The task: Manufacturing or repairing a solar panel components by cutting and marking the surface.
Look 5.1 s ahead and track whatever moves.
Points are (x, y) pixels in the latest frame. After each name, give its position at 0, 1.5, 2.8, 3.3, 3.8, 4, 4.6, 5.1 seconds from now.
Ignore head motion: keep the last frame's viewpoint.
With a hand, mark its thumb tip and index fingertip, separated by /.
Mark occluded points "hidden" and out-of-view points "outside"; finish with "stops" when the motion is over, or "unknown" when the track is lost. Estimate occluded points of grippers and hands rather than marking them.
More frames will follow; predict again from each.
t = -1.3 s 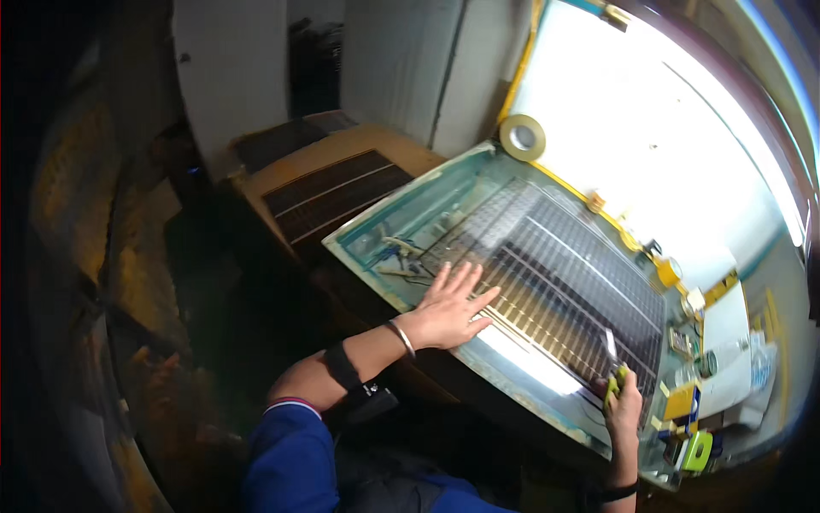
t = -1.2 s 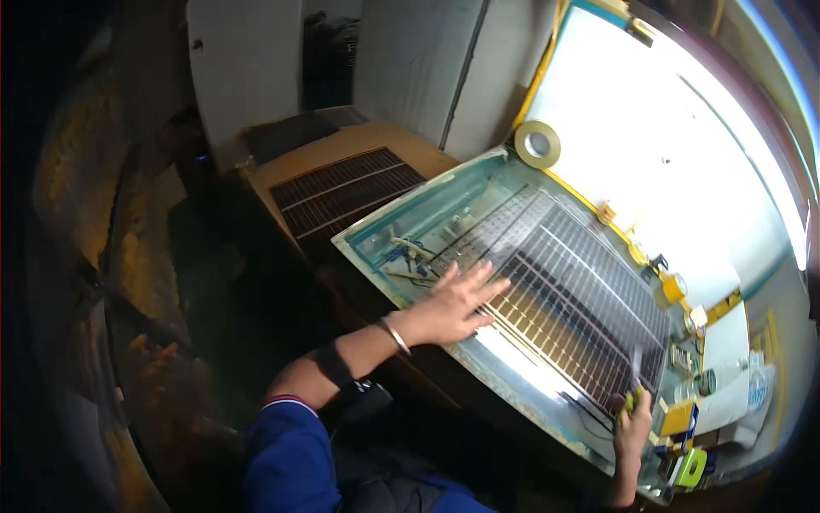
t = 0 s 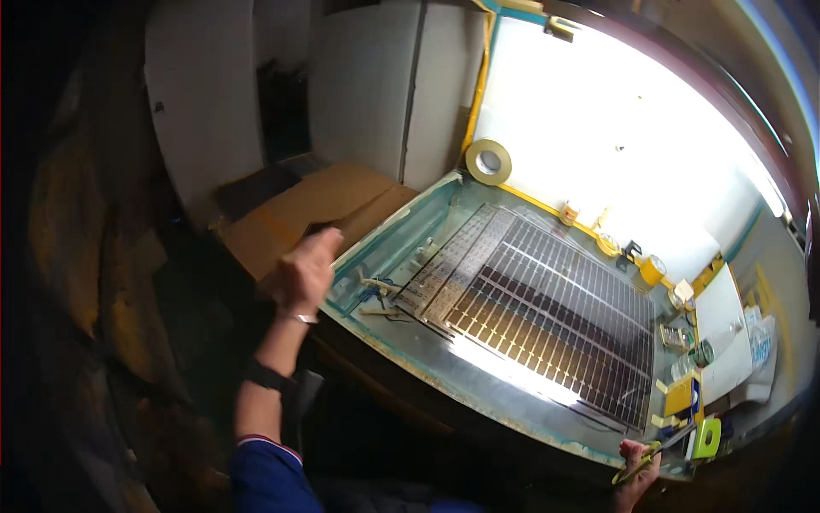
dark solar panel film sheet with grid lines: (352, 213) (523, 383) (544, 388) (546, 398) (541, 398) (541, 396) (527, 389) (516, 382)
scissors with yellow-green handles: (653, 450) (629, 481) (571, 500) (573, 497) (573, 495) (574, 498) (629, 471) (643, 437)
left hand: (331, 247)/(334, 238) (425, 385)/(420, 395) (584, 467)/(579, 478) (588, 478)/(582, 483) (588, 478)/(580, 487) (583, 479)/(578, 484) outside outside
right hand: (641, 448)/(636, 444) (615, 473)/(622, 477) (567, 505)/(541, 500) (569, 499)/(549, 486) (570, 496)/(551, 483) (570, 504)/(545, 498) (608, 471)/(596, 471) (609, 439)/(619, 441)

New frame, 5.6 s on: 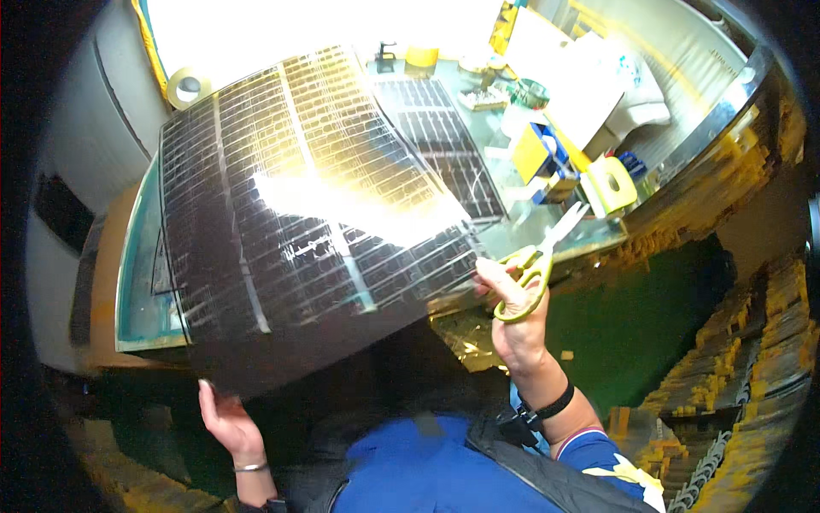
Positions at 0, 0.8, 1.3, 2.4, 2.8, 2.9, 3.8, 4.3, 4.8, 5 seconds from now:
dark solar panel film sheet with grid lines: (301, 218) (321, 250) (318, 253) (298, 247) (218, 231) (209, 236) (277, 255) (305, 261) (300, 264) (296, 261)
scissors with yellow-green handles: (541, 256) (467, 341) (465, 343) (484, 347) (477, 326) (475, 320) (485, 338) (455, 349) stops
left hand: (210, 382)/(217, 376) (444, 322)/(450, 329) (443, 325)/(450, 327) (399, 343)/(407, 347) (181, 405)/(170, 387) (167, 413)/(155, 392) (413, 325)/(422, 332) (445, 318)/(446, 331) (444, 326)/(445, 331) (438, 324)/(441, 326)
right hand: (488, 270)/(503, 265) (462, 347)/(424, 348) (456, 348)/(423, 341) (487, 354)/(461, 376) (465, 334)/(451, 352) (453, 332)/(446, 345) (476, 341)/(449, 356) (445, 362)/(419, 367) (443, 362)/(423, 366) (448, 369)/(429, 378)

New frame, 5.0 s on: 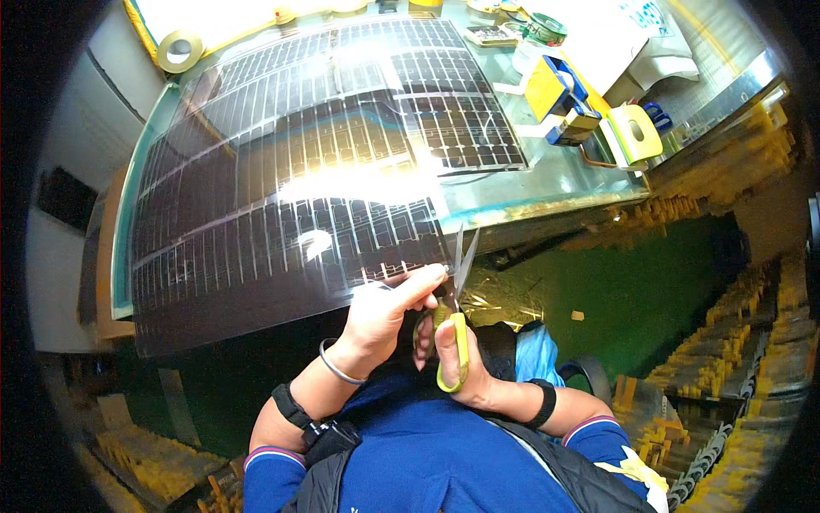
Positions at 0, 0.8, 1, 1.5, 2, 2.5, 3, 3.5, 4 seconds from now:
dark solar panel film sheet with grid lines: (275, 203) (280, 202) (275, 207) (272, 221) (277, 222) (287, 226) (296, 229) (306, 234) (313, 238)
scissors with yellow-green handles: (454, 308) (463, 328) (459, 329) (462, 327) (470, 324) (481, 317) (487, 306) (492, 293) (496, 279)
left hand: (434, 272)/(438, 275) (425, 293)/(434, 296) (421, 283)/(428, 296) (431, 304)/(441, 319) (446, 325)/(447, 351) (464, 347)/(472, 362) (474, 364)/(477, 381) (479, 379)/(485, 394) (486, 395)/(490, 406)
right hand: (444, 325)/(425, 334) (443, 347)/(458, 362) (439, 348)/(454, 365) (443, 343)/(457, 362) (451, 342)/(456, 352) (462, 346)/(471, 349) (470, 332)/(475, 336) (475, 317)/(479, 324) (480, 300)/(479, 301)

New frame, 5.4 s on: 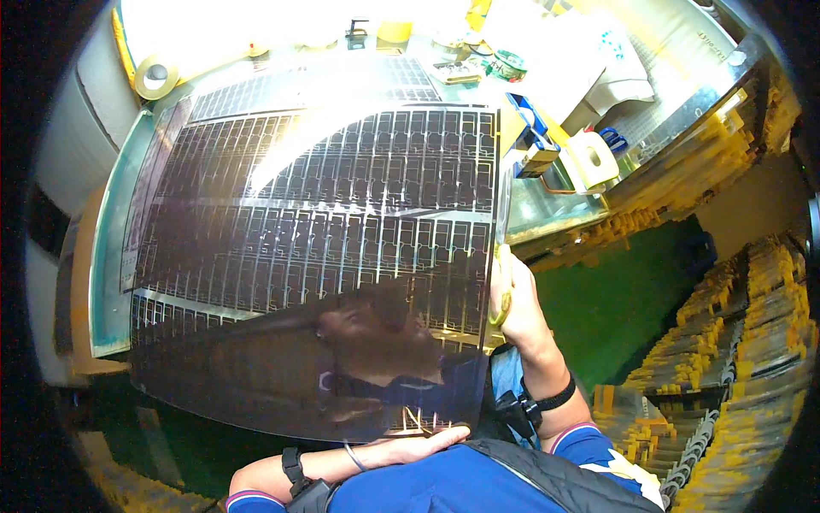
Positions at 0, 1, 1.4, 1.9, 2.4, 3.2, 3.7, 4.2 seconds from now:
dark solar panel film sheet with grid lines: (314, 263) (326, 258) (330, 256) (256, 214) (274, 229) (276, 241) (226, 226) (178, 198)
scissors with yellow-green handles: (502, 253) (529, 216) (543, 197) (456, 299) (447, 333) (449, 338) (522, 306) (516, 276)
left hand: (462, 432)/(471, 439) (458, 436)/(462, 445) (453, 436)/(455, 436) (199, 391)/(214, 400) (416, 289)/(424, 297) (418, 312)/(423, 331) (249, 353)/(247, 351) (113, 329)/(104, 312)
right hand: (490, 257)/(481, 273) (517, 222)/(509, 239) (530, 204)/(521, 217) (437, 309)/(442, 327) (436, 345)/(420, 361) (454, 346)/(419, 363) (492, 314)/(527, 295) (511, 293)/(529, 283)

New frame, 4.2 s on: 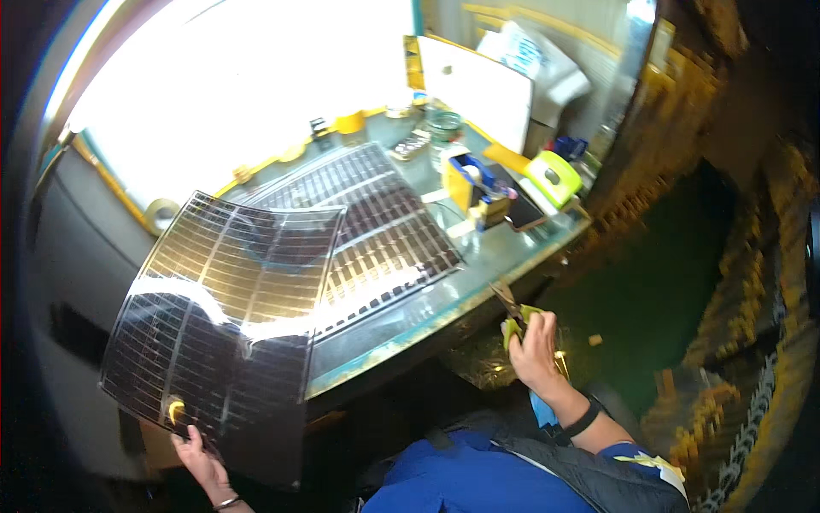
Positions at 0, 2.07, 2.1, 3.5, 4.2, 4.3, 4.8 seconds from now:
dark solar panel film sheet with grid lines: (220, 321) (304, 301) (305, 298) (296, 303) stops
scissors with yellow-green handles: (515, 314) (550, 148) (548, 139) (544, 143) (561, 124) (564, 121) (562, 130)
left hand: (190, 427)/(179, 415) (329, 437)/(330, 438) (320, 438)/(321, 438) (279, 434)/(280, 429) (293, 437)/(294, 432) stops
right hand: (514, 331)/(529, 317) (562, 136)/(541, 142) (559, 128)/(537, 130) (542, 123)/(553, 123) (570, 103)/(568, 99) (575, 102)/(573, 98) (566, 107)/(570, 103)

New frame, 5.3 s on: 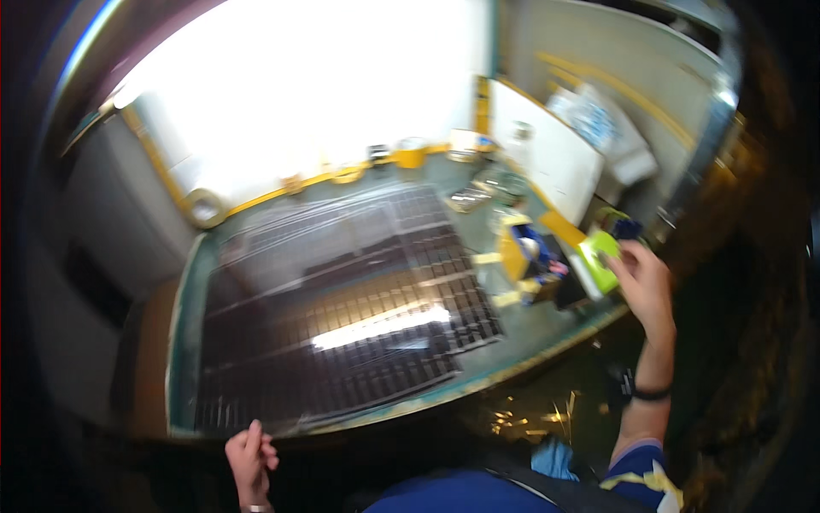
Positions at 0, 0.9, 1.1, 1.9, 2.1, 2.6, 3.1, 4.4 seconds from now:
dark solar panel film sheet with grid lines: (323, 336) (267, 304) stops
copper-colored thermos bottle: hidden hidden hidden hidden (54, 287) (124, 469) hidden hidden
left hand: (257, 427)/(268, 444) (148, 365)/(150, 368) (121, 371)/(123, 373) (50, 320)/(50, 302) unknown

